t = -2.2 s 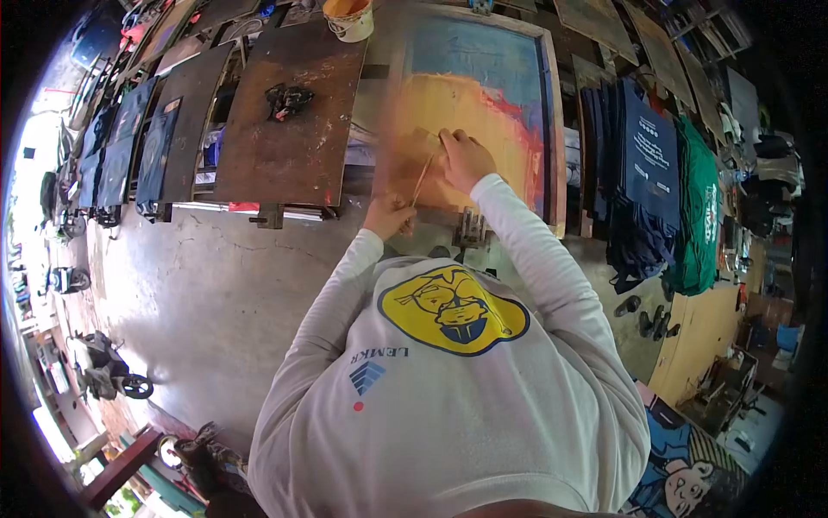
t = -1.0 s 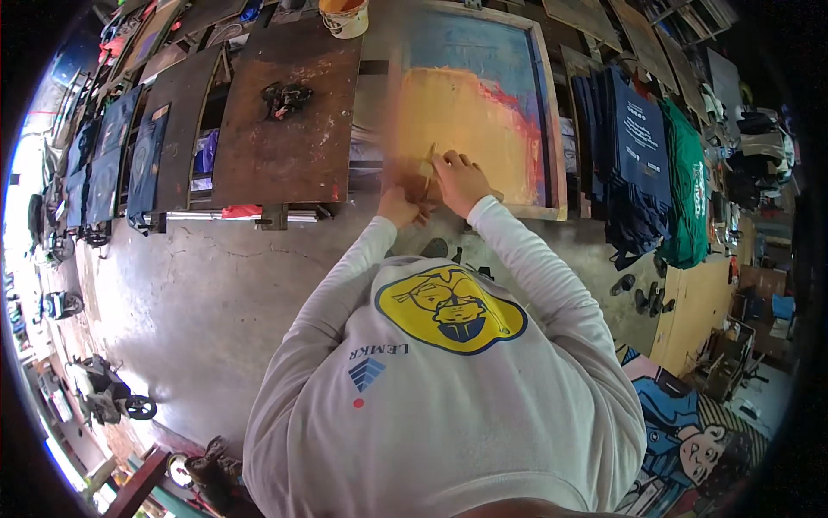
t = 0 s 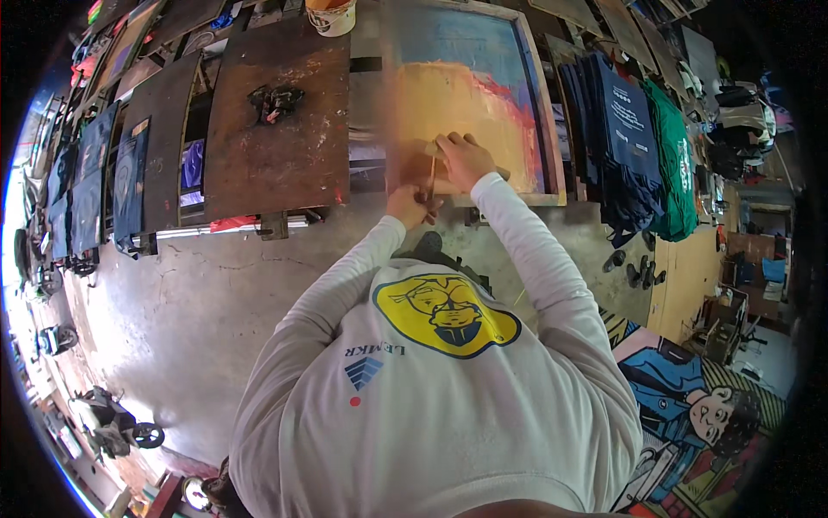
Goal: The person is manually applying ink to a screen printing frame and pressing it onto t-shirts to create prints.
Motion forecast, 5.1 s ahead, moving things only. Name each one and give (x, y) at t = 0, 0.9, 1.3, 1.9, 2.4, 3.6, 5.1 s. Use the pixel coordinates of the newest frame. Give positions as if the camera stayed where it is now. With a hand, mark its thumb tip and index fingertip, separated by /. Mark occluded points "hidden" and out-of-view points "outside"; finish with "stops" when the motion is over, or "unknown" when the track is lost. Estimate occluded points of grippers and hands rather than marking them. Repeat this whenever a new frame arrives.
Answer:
wooden squeegee: (464, 166) (464, 159) (472, 156) (473, 151) (470, 176) (461, 141) (454, 154)
left hand: (442, 200)/(432, 204) (434, 200)/(422, 202) stops
right hand: (449, 163)/(440, 144) (447, 158)/(437, 140) (458, 158)/(448, 136) (462, 144)/(457, 130) (454, 176)/(444, 160) (462, 142)/(461, 128) (455, 154)/(451, 139)

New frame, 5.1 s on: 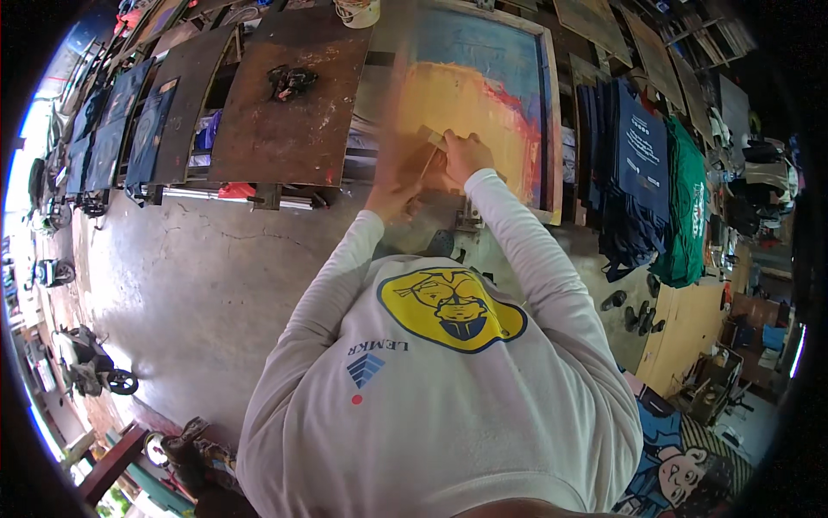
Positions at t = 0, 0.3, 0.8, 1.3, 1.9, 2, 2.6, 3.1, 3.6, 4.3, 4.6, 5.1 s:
left hand: (419, 193)/(414, 199) (418, 195)/(419, 193) (425, 204)/(424, 205) (423, 199)/(424, 201) (421, 196)/(424, 197) (422, 197)/(424, 198) (423, 196)/(424, 197) (430, 203)/(422, 200) (429, 203)/(419, 199) (411, 194)/(412, 196) (408, 192)/(411, 198) (403, 189)/(409, 193)
right hand: (450, 154)/(448, 139) (465, 152)/(467, 135) (451, 156)/(448, 142) (455, 154)/(452, 141) (454, 150)/(451, 134) (454, 160)/(449, 143) (448, 160)/(444, 142) (456, 150)/(452, 133) (456, 146)/(456, 130) (454, 151)/(461, 132) (455, 147)/(460, 128) (444, 151)/(450, 131)

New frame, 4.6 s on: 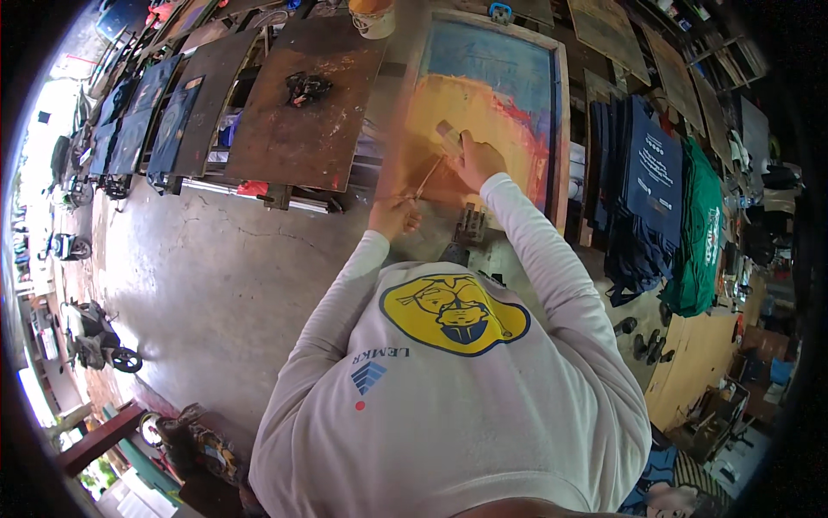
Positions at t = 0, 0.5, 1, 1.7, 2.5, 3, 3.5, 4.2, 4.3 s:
wooden squeegee: (459, 155) (447, 160) (455, 152) (457, 151) (445, 150) (444, 145) (467, 133) (464, 133) (459, 132)
left hand: (411, 201)/(415, 207) (406, 199)/(413, 202) (409, 199)/(415, 204) (412, 195)/(417, 204) (419, 193)/(421, 209) (419, 191)/(422, 201) (419, 194)/(421, 207) (409, 192)/(407, 196) (405, 189)/(402, 188)
right hand: (459, 160)/(465, 140) (447, 163)/(454, 144) (455, 158)/(463, 136) (452, 154)/(459, 131) (437, 150)/(442, 124) (437, 145)/(447, 122) (459, 130)/(470, 109) stops

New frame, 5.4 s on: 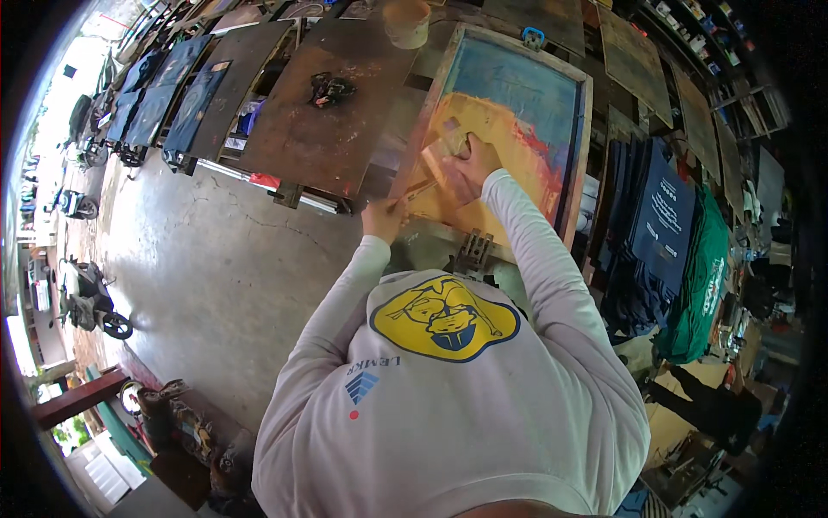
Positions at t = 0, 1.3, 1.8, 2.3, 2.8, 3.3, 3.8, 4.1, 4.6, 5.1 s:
wooden squeegee: (454, 163) (448, 163) (445, 166) (462, 167) (478, 182) (506, 187) (576, 231) (563, 259) (529, 247) (504, 187)
thin ink spatula: (413, 194) (412, 205) (412, 207) (423, 202) (403, 196) (446, 177) (533, 174) (517, 193) (453, 159) (444, 167)
left hand: (403, 202)/(405, 207) (421, 207)/(415, 198) (414, 211)/(412, 206) (414, 216)/(411, 214) (392, 213)/(386, 213) (414, 205)/(412, 207) (489, 172)/(497, 178) (500, 195)/(503, 205) (445, 173)/(444, 181) (429, 169)/(431, 180)
right hand: (446, 160)/(466, 142) (442, 159)/(458, 135) (439, 162)/(456, 137) (459, 156)/(477, 139) (476, 172)/(494, 156) (518, 184)/(513, 177) (597, 229)/(581, 208) (589, 265)/(569, 247) (547, 251)/(527, 225) (493, 183)/(534, 176)

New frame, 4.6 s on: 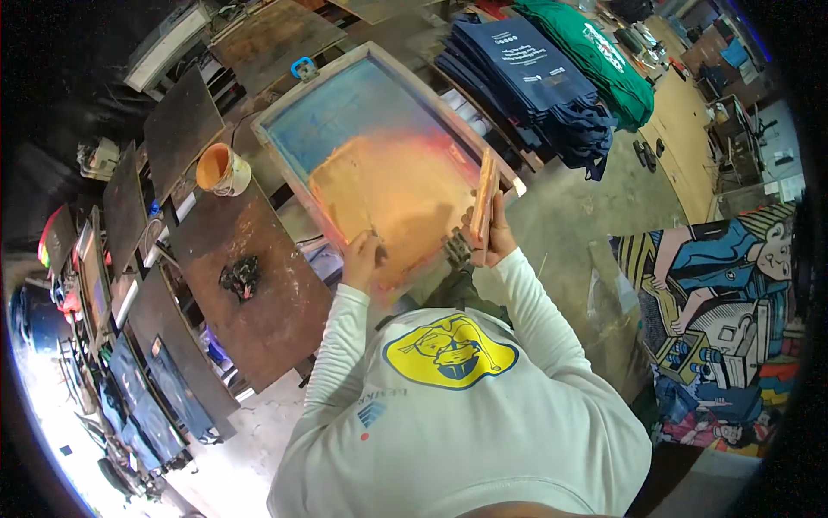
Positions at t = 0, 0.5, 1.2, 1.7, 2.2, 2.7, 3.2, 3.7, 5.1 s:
wooden squeegee: (484, 205) (424, 197) (440, 200) (425, 236) (422, 237) (422, 237) (410, 241) (387, 223) (390, 220)
thin ink spatula: (371, 223) (378, 237) (356, 236) (316, 235) (215, 176) (219, 157) stops
left hand: (377, 236)/(383, 241) (368, 250)/(378, 255) (338, 263)/(344, 273) (314, 262)/(325, 259) (193, 191)/(220, 182) (411, 268)/(400, 263) (404, 279)/(389, 265) (377, 249)/(358, 233) (363, 213)/(358, 214)
right hand: (498, 194)/(465, 195) (416, 207)/(431, 166) (438, 194)/(444, 184) (431, 241)/(445, 218) (466, 248)/(469, 243) (468, 246)/(470, 236) (452, 221)/(441, 201) (416, 208)/(408, 187) (414, 203)/(415, 193)

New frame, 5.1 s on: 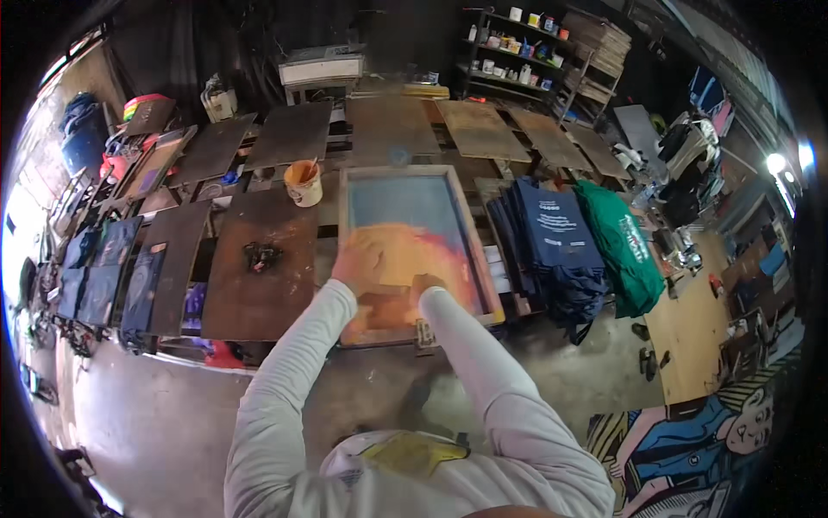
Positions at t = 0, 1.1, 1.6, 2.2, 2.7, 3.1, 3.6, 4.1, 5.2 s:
wooden squeegee: (389, 290) (387, 291) (394, 301) (383, 310) (398, 279) (384, 309) (386, 288) (375, 239) (382, 247)
left hand: (374, 264)/(371, 263) (371, 279)/(372, 283) (373, 300)/(373, 284) (363, 308)/(365, 284) (385, 266)/(389, 249) (360, 306)/(364, 287) (369, 295)/(364, 266) (372, 248)/(361, 233) (374, 264)/(361, 248)
right hand: (414, 293)/(419, 288) (404, 285)/(407, 278) (411, 298)/(414, 290) (400, 317)/(406, 307) (414, 286)/(422, 280) (404, 310)/(408, 304) (405, 290)/(409, 283) (390, 245)/(396, 235) (392, 263)/(406, 251)

